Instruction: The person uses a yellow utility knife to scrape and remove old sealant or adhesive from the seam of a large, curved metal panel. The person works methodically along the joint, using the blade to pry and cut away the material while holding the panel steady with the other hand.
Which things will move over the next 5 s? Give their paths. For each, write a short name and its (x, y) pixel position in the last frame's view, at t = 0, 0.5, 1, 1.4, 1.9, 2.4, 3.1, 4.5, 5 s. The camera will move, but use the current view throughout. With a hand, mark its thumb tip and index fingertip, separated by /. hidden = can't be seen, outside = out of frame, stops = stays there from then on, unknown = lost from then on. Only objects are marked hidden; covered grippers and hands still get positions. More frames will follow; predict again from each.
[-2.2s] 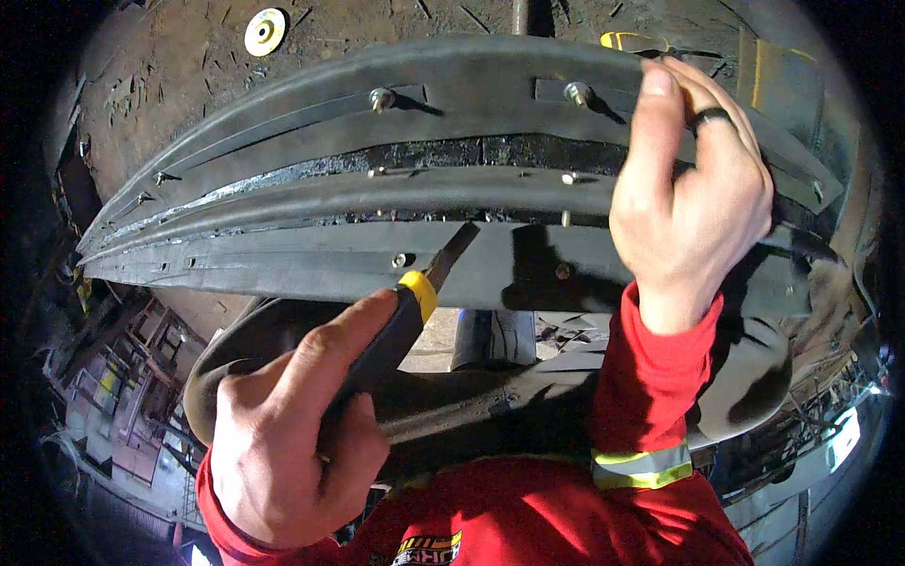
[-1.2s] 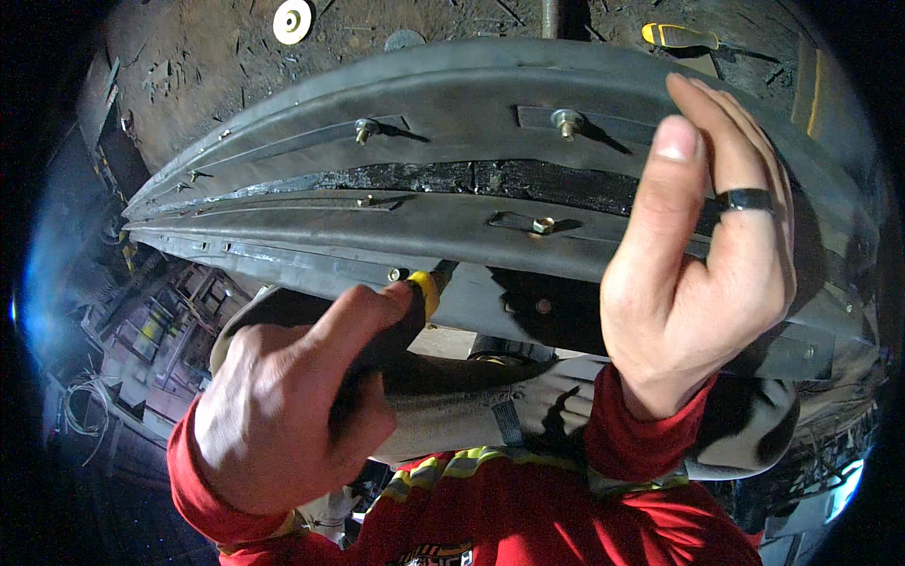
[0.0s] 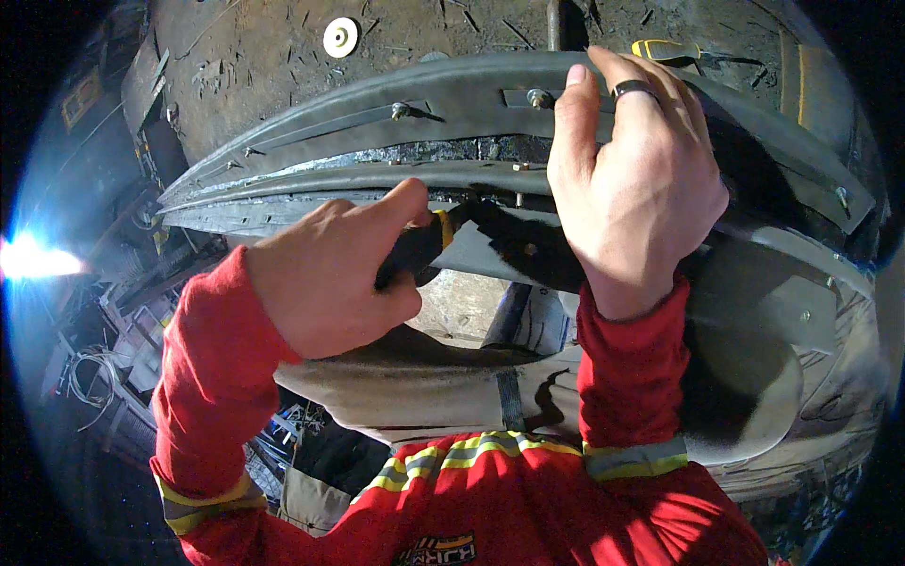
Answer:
yellow and black utility knife: (420, 243) (422, 239) (421, 232) (428, 230) (395, 237) (401, 216) (387, 204) (375, 249) (381, 281)
long metal panel assembly with bolted rubber flaps: (460, 177) (465, 179) (469, 183) (484, 191) (476, 177) (484, 183) (454, 168) (442, 144) (435, 144)
left hand: (398, 282)/(419, 222) (398, 284)/(424, 218) (387, 286)/(427, 207) (384, 282)/(431, 195) (350, 293)/(406, 197) (345, 269)/(405, 189) (323, 252)/(397, 177) (333, 304)/(390, 221) (352, 330)/(383, 251)
right hand: (586, 72)/(604, 58) (585, 68)/(606, 52) (580, 61)/(603, 56) (599, 53)/(612, 68) (566, 52)/(585, 69) (591, 40)/(607, 64) outside outside/(532, 2) (504, 4)/(504, 7)

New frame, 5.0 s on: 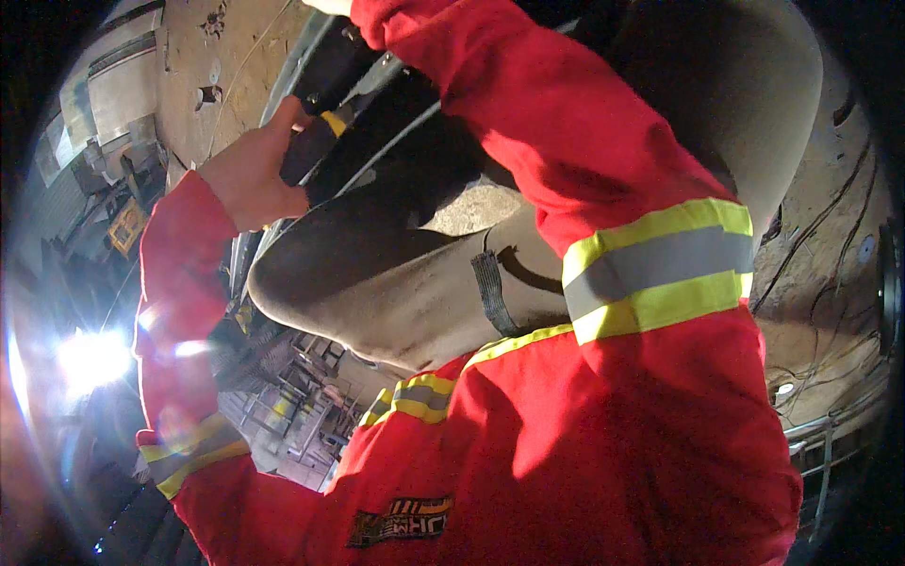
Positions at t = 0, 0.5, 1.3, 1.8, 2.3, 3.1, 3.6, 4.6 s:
yellow and black utility knife: (311, 144) (335, 129) (397, 141) (404, 124) (424, 109) (425, 88) (436, 81) (377, 194)
long metal panel assembly with bolted rubber flaps: (342, 64) (361, 51) (359, 65) (367, 73) (385, 62) (388, 68) (385, 69) (372, 88)
left hand: (297, 192)/(308, 125) (329, 180)/(326, 116) (427, 153)/(393, 142) (400, 129)/(434, 143) (422, 120)/(459, 137) (421, 97)/(463, 110) (431, 86)/(480, 109) (387, 218)/(360, 186)

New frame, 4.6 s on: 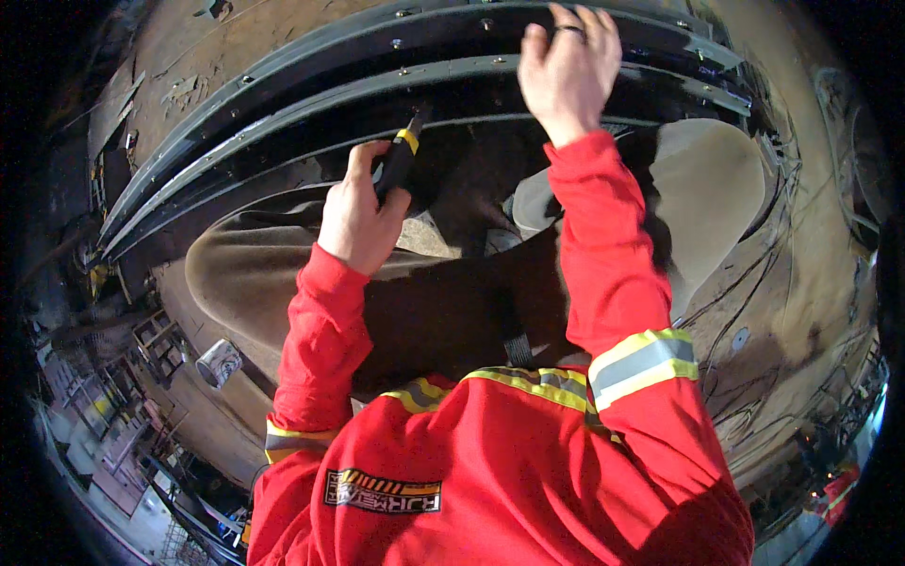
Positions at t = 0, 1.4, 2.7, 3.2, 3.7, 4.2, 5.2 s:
yellow and black utility knife: (397, 163) (309, 105) (280, 112) (392, 60) (420, 54) (421, 59) (435, 70)
long metal panel assembly with bolted rubber flaps: (452, 74) (444, 73) (444, 45) (437, 38) (442, 30) (452, 25) (454, 28)
left hand: (395, 190)/(383, 148) (320, 104)/(304, 104) (277, 140)/(269, 89) (355, 80)/(384, 45) (377, 69)/(406, 43) (374, 72)/(411, 46) (377, 93)/(423, 55)
right hand: (543, 25)/(558, 5) (503, 36)/(511, 6) (531, 97)/(529, 13) (545, 92)/(520, 8) (539, 86)/(517, 6) (526, 83)/(514, 4) (518, 56)/(516, 9)

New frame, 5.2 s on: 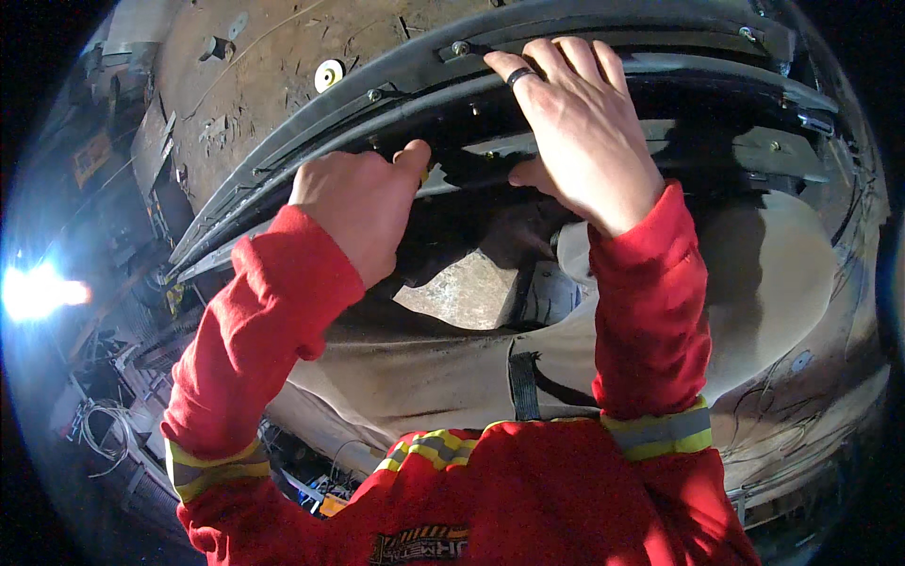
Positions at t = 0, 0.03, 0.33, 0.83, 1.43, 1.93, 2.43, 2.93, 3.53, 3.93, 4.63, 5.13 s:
yellow and black utility knife: (423, 175) (422, 178) hidden hidden hidden hidden hidden (420, 215) (437, 240) (466, 215) (478, 229) (378, 289)
long metal panel assembly with bolted rubber flaps: (431, 113) (429, 114) (432, 117) (429, 118) (429, 119) (424, 116) (421, 117) (421, 117) (425, 120) (437, 125) (437, 141) (443, 143)
left hand: (364, 229)/(405, 157) (364, 229)/(405, 158) (369, 235)/(399, 169) (371, 243)/(403, 166) (374, 246)/(389, 197) (383, 255)/(391, 210) (405, 243)/(405, 222) (422, 256)/(411, 220) (456, 275)/(411, 230) (487, 245)/(458, 229) (511, 256)/(478, 246) (373, 317)/(379, 274)
right hand: (525, 127)/(506, 62) (524, 133)/(505, 62) (528, 145)/(501, 54) (526, 149)/(497, 53) (515, 142)/(499, 50) (517, 135)/(506, 41) (516, 145)/(504, 41) (526, 130)/(499, 34) (520, 136)/(496, 33) (543, 118)/(471, 41) (545, 109)/(476, 30) unknown

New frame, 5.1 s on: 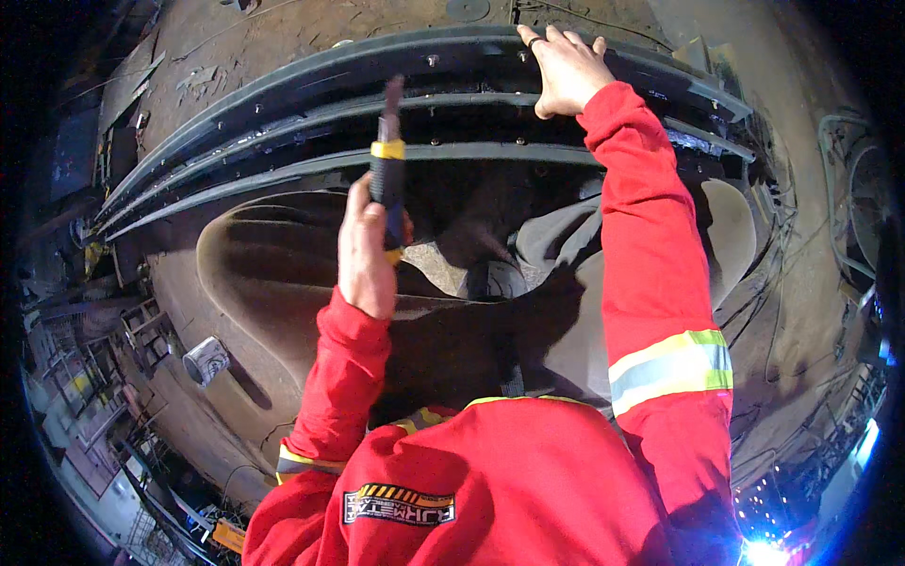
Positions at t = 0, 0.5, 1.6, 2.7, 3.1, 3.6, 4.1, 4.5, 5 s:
yellow and black utility knife: (387, 184) (351, 126) (317, 77) (426, 93) (432, 88) (426, 86) (430, 86) (434, 82) (432, 77)
long metal panel assembly with bolted rubber flaps: (462, 100) (471, 101) (463, 100) (527, 95) stops
left hand: (377, 207)/(388, 175) (355, 103)/(362, 110) (301, 103)/(298, 79) (421, 102)/(421, 84) (426, 95)/(425, 80) (422, 91)/(418, 77) (433, 90)/(426, 74) (441, 88)/(433, 69) (442, 82)/(430, 65)

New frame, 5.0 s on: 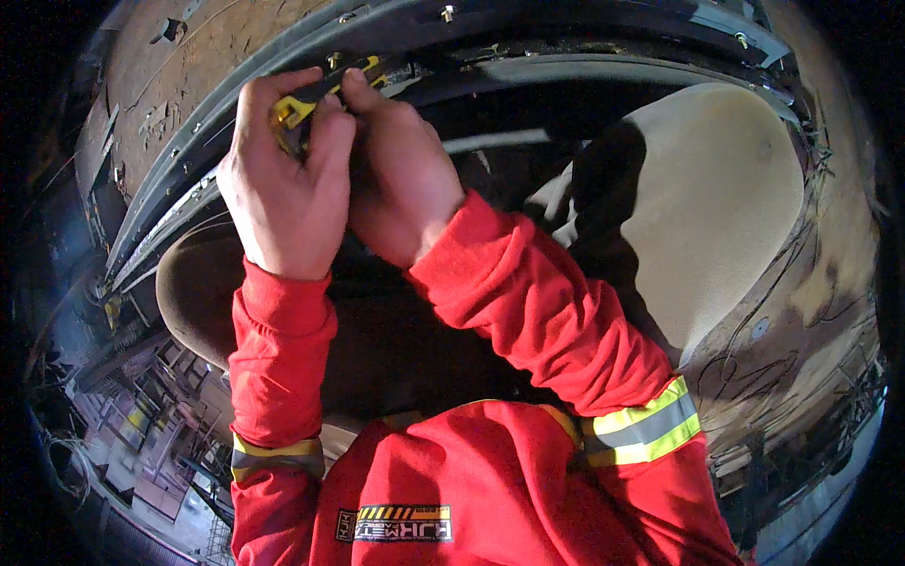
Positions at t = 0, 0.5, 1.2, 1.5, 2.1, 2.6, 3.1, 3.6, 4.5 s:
yellow and black utility knife: (322, 91) (319, 86) (244, 115) (226, 220) (366, 312) (384, 266) (218, 158) (248, 22) (307, 10)
long metal panel assembly with bolted rubber flaps: (478, 59) (478, 59) (478, 59) (388, 90) (351, 108) (399, 77) (426, 80) outside outside
left hand: (330, 99)/(309, 80) (322, 91)/(303, 75) (198, 131)/(198, 122) (195, 251)/(184, 232) (369, 354)/(331, 327) (371, 326)/(323, 295) (126, 177)/(119, 202) (260, 24)/(215, 5) outside
right hand: (355, 74)/(311, 83) (353, 60)/(312, 70) (420, 19)/outside (442, 22)/outside (404, 21)/outside (399, 13)/outside (391, 24)/(398, 8) outside (346, 17)/(300, 38)

